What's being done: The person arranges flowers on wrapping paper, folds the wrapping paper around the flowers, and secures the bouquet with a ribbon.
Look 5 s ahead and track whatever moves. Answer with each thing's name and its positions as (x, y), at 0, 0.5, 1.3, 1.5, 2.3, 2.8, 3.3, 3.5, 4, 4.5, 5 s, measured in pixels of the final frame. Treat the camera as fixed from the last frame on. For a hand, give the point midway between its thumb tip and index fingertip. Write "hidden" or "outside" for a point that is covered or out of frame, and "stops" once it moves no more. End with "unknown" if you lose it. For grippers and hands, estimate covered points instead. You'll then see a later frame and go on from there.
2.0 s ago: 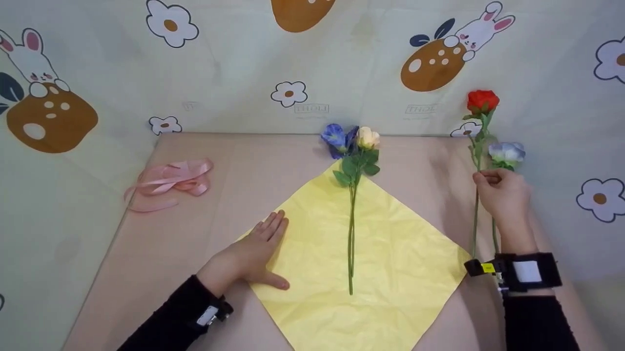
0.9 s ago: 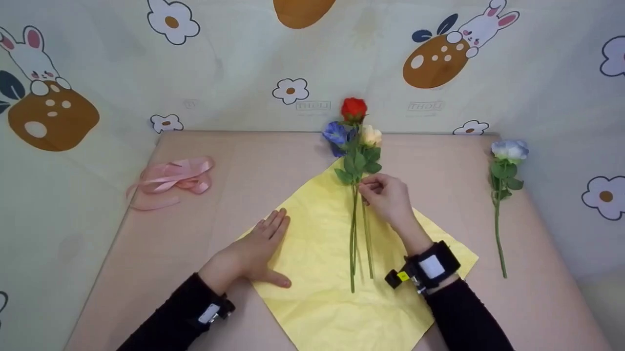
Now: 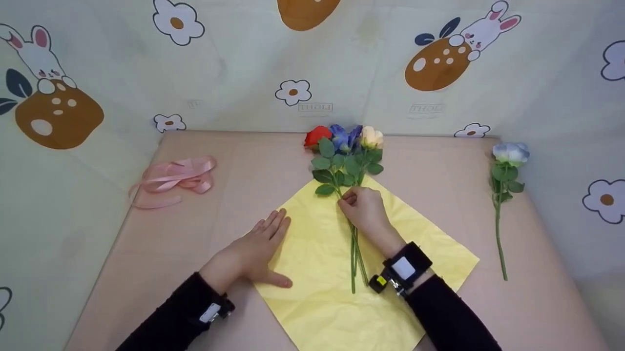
pale blue artificial rose: (511, 153) (511, 153) (511, 153) (511, 153) (511, 153) (510, 152) (515, 145) (506, 123) (416, 113) (359, 132) (358, 138)
right hand: (337, 203) (337, 208) (429, 190) (460, 192) (486, 204) (495, 212) (499, 201) (489, 182) (400, 183) (351, 200) (345, 205)

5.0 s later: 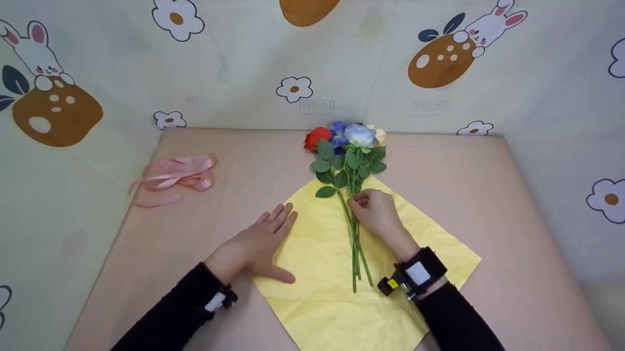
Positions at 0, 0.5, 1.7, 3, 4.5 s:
right hand: (346, 203) (347, 208) (391, 266) (402, 291) (367, 285)

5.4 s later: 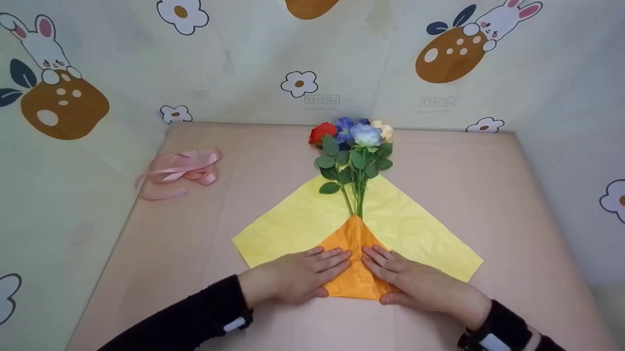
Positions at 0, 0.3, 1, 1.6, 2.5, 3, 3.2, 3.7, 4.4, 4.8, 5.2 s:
left hand: (335, 283) (319, 280) (290, 273) (291, 280) (290, 280) (294, 277) (306, 275) (320, 278) (261, 223) (254, 229) (272, 225)
right hand: (370, 285) (384, 287) (408, 286) (408, 286) (410, 286) (399, 280) (374, 282) (349, 284) unknown

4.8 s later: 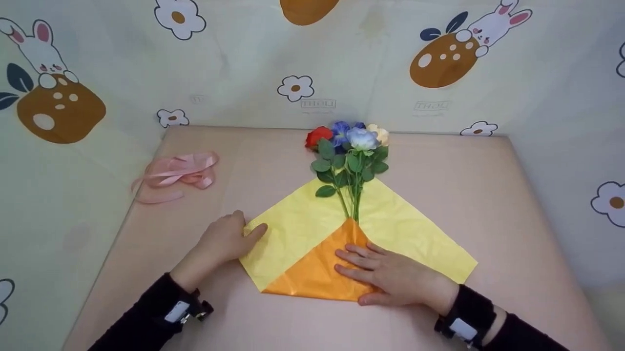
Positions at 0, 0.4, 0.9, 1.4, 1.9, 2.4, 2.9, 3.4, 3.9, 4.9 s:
yellow and orange wrapping paper: (353, 245) (354, 244) (356, 244) (365, 243) (367, 243) (371, 242) stops
left hand: (250, 233) (269, 228) (302, 244) (315, 249) (324, 252) (344, 257) (346, 268) (329, 238) (318, 218) (315, 207)

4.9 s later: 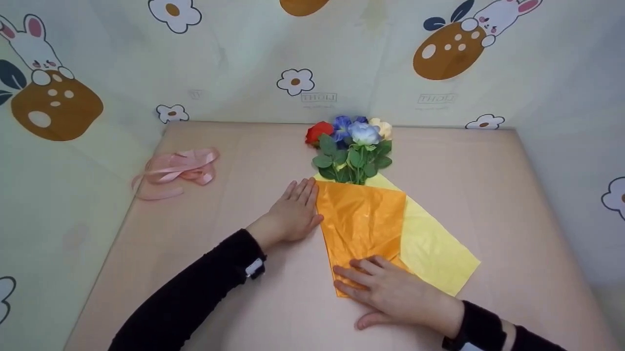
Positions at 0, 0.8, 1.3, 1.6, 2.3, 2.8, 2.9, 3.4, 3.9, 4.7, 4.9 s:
left hand: (316, 204) (323, 211) (329, 227) (319, 203) (323, 217) (323, 224) (322, 223) (323, 225) (324, 225) (332, 231) (349, 242)

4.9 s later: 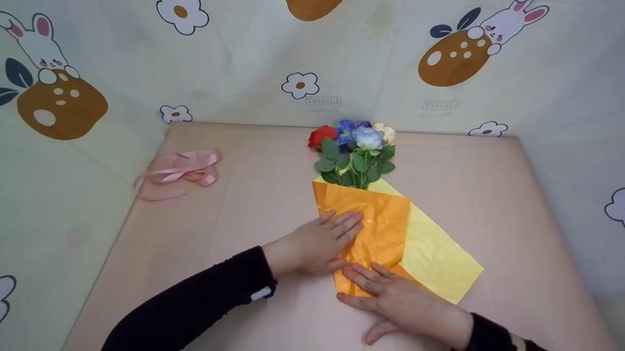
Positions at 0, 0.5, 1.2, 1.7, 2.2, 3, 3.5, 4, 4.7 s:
yellow and orange wrapping paper: (379, 244) (377, 246) (377, 246) (377, 246) (378, 245) (381, 246) (381, 246) (380, 245) (360, 241)
right hand: (350, 322) (368, 298) (379, 297) (409, 258) (454, 262) (434, 300) unknown

